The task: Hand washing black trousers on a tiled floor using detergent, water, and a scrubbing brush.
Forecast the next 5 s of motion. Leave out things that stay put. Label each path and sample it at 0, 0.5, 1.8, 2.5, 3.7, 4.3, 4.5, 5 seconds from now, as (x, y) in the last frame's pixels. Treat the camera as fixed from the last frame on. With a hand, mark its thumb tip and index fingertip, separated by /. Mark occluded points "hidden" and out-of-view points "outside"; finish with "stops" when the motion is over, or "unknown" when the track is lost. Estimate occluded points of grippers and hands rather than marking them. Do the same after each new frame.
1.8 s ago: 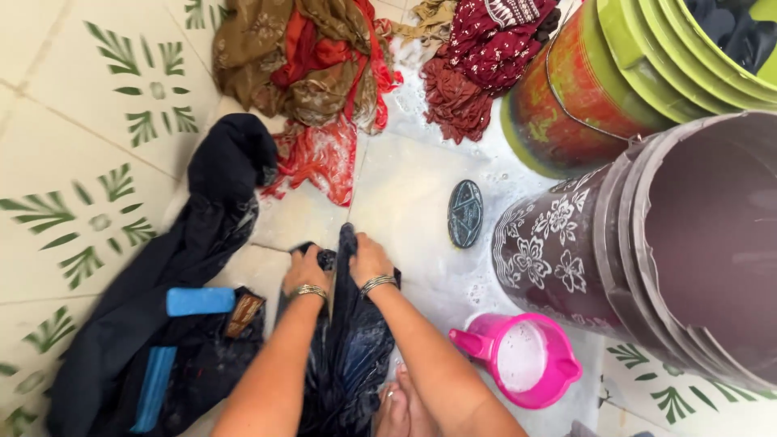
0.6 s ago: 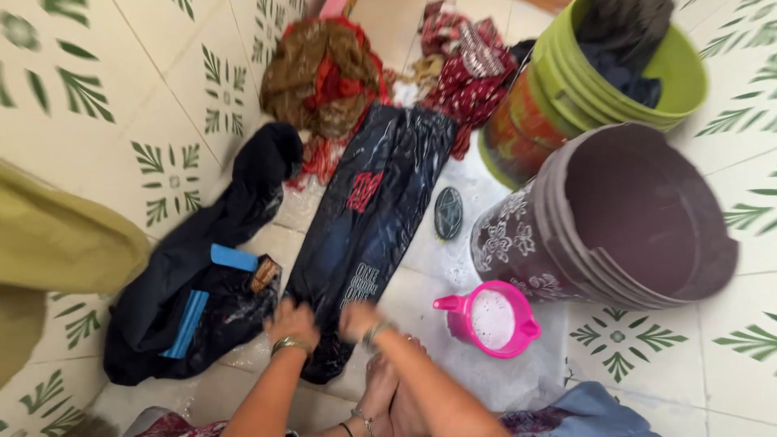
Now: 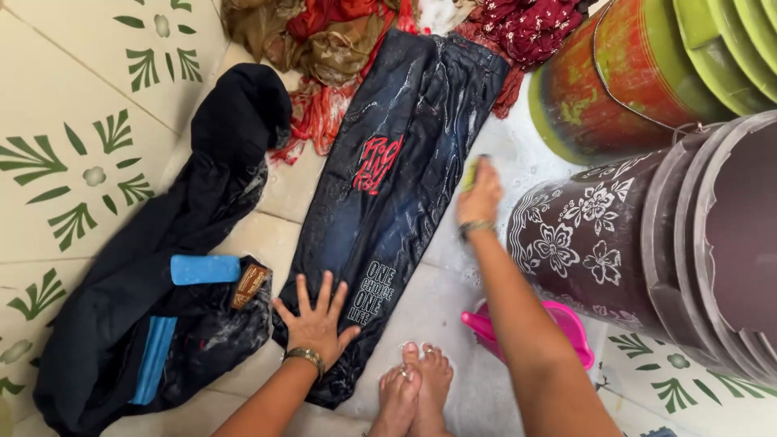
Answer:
black trousers with red print: (379, 200) (382, 223) (413, 200) (362, 252) (353, 261) (352, 249) (351, 258) (354, 246)
oval scrubbing brush: (474, 174) (410, 155) (439, 176) (322, 276) (361, 227) (350, 274) (394, 186) (448, 152)
left hand: (357, 329)/(341, 282) (355, 404)/(355, 328) (414, 282)/(409, 251) (355, 367)/(357, 325) (357, 392)/(372, 320) (354, 389)/(368, 319) (357, 392)/(369, 320) (349, 389)/(365, 315)
right hand: (459, 195)/(475, 161) (407, 192)/(390, 160) (431, 210)/(419, 172) (338, 282)/(324, 252) (362, 249)/(346, 216) (364, 293)/(344, 281) (390, 217)/(373, 188) (444, 186)/(430, 152)

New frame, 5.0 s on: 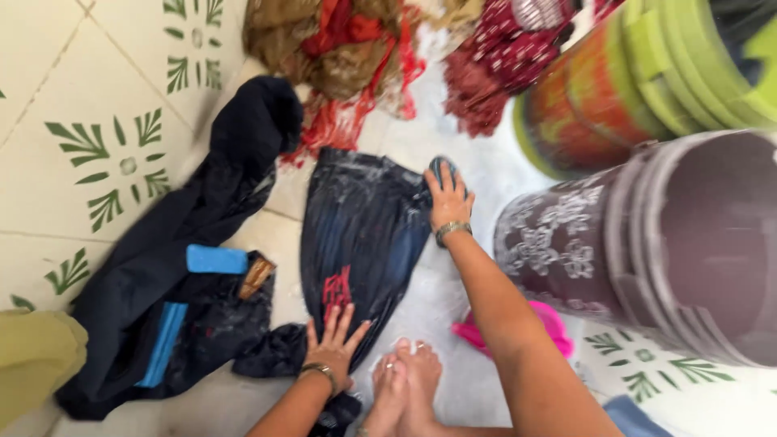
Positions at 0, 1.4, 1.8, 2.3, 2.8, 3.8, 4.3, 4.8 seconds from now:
black trousers with red print: (358, 255) (336, 310) (319, 362) (365, 340) (413, 372) (357, 228) (354, 270) (343, 274)
oval scrubbing brush: (443, 174) hidden hidden hidden (457, 224) stops
pink plastic mug: (534, 330) outside outside (458, 401) (500, 320) (515, 326) stops
left hand: (351, 389)/(367, 319) (312, 295)/(322, 250) (360, 297)/(367, 266) (349, 297)/(352, 267) (423, 296)/(445, 237) (347, 191)/(344, 198) (334, 200)/(331, 211) (333, 227)/(306, 220)
right hand: (439, 203)/(427, 173) outside outside outside (479, 341)/(484, 332) (359, 191)/(360, 201) (363, 200)/(362, 196) (338, 262)/(367, 210)

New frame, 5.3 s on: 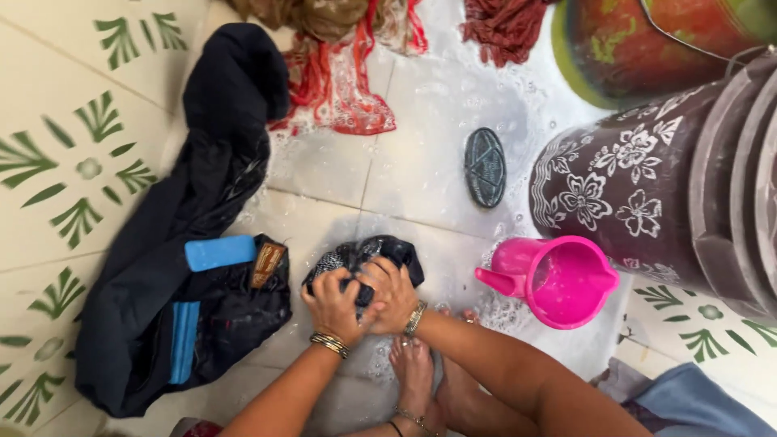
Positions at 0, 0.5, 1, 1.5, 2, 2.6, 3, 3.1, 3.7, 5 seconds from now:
black trousers with red print: (364, 269) (363, 283) (346, 282) outside outside (664, 120) (653, 254) (650, 299) (641, 407) (641, 407)
dark jeans with brown patch: (176, 243) (176, 243) (176, 243) (176, 243) (176, 243) (176, 243) (176, 243) (176, 243) (176, 243) (221, 298)
blue detergent bar: (220, 252) (220, 252) (220, 252) (220, 252) (220, 252) (220, 252) (220, 252) (220, 252) (220, 252) (325, 213)
long blue detergent bar: (183, 341) (183, 341) (183, 341) (183, 341) (183, 341) (183, 341) (183, 341) (183, 341) (146, 412) (305, 300)
left hand: (382, 299)/(358, 286) (341, 262)/(336, 257) (322, 274)/(285, 256) (357, 369)/(325, 284) (358, 356)/(326, 275) (359, 362)/(332, 278) (339, 319)/(312, 263) (317, 308)/(293, 259) (193, 376)/(139, 355) (314, 304)/(303, 278)
right hand: (359, 312)/(362, 272) (347, 311)/(349, 267) (327, 299)/(330, 248) outside outside outside unknown

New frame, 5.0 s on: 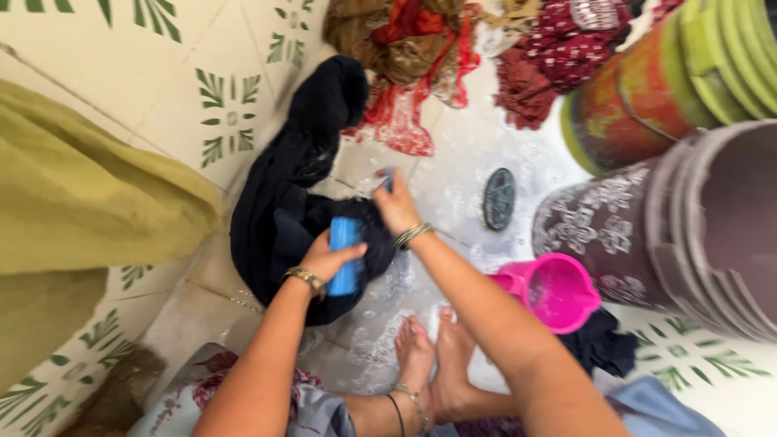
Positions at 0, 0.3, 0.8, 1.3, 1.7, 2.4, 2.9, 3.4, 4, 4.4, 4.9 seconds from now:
dark jeans with brown patch: (291, 225) (329, 218) (329, 218) (329, 218) (387, 249) (329, 255) (339, 262) (359, 306) (377, 240) (377, 223) (386, 222)
oval scrubbing brush: (499, 199) (499, 199) (499, 199) (499, 199) (499, 199) (500, 202) (523, 200) stops
blue detergent bar: (387, 181) (464, 183) (476, 239) (603, 347) (611, 363) (618, 362) stops
long blue detergent bar: (344, 255) (371, 249) (476, 285) (601, 355) (616, 379) (613, 369) stops
left hand: (359, 247)/(349, 235) (370, 222)/(370, 215) (410, 246)/(452, 226) (376, 245)/(357, 219) (434, 255)/(413, 234) (283, 244)/(223, 240) (407, 302)/(396, 263) (415, 369)/(434, 361) (325, 282)/(302, 248) (345, 251)/(310, 213) (340, 202)/(317, 186)
right hand: (370, 192)/(375, 179) (437, 174)/(441, 174) (461, 277)/(457, 220) (604, 376)/(605, 335) (607, 366)/(611, 332) (467, 228)/(460, 210) (435, 213)/(437, 196) (433, 262)/(436, 237) (473, 238)/(479, 222) (408, 253)/(405, 217) (427, 248)/(467, 226)

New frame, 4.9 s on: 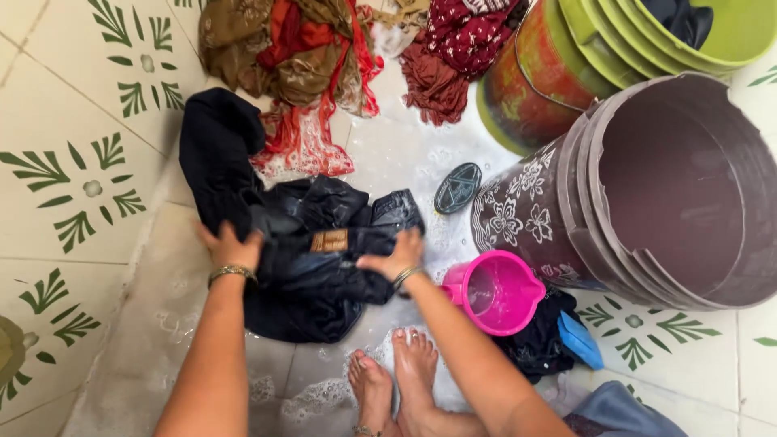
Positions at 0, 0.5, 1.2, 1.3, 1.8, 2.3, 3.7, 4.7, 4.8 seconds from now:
dark jeans with brown patch: (310, 249) (359, 177) (321, 160) (312, 187) (318, 197) (280, 225) (300, 251) (309, 285) (310, 286)
left hand: (260, 237)/(232, 225) (351, 150)/(335, 131) (220, 206)/(200, 197) (216, 265)/(201, 260) (248, 242)/(227, 204) (109, 329)/(105, 311) (325, 314)/(320, 297) (296, 348)/(293, 340) (319, 308)/(312, 301)
right hand: (364, 264)/(403, 232) (404, 171)/(411, 164) (384, 299)/(383, 295) (366, 335)/(361, 328) (358, 303)/(361, 279) (409, 313)/(408, 306) (398, 324)/(400, 301) (374, 358)/(371, 349) (371, 358)/(368, 350)

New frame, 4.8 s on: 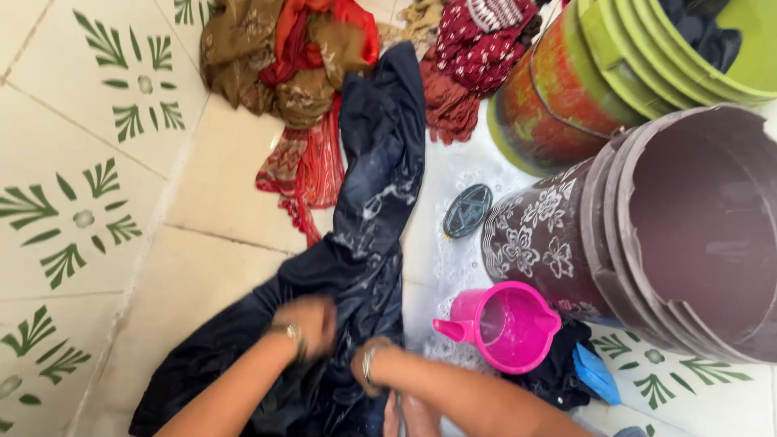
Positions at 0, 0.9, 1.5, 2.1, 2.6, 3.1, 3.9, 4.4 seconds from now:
dark jeans with brown patch: (316, 310) (296, 344) (288, 326) (293, 287) (277, 291) (320, 264) (315, 233) (295, 235)
left hand: (326, 338)/(318, 330) (163, 398)/(157, 368) (196, 296)/(195, 283) (375, 359)/(359, 320) (315, 377)/(298, 352) (375, 158)/(334, 115) (162, 160)/(127, 160) (271, 317)/(255, 276)
right hand: (382, 387)/(378, 377) (355, 259)/(343, 248) (477, 119)/(483, 103) (396, 194)/(386, 180) (515, 86)/(523, 75) (422, 137)/(437, 103) (340, 261)/(350, 218) (398, 269)/(395, 235)

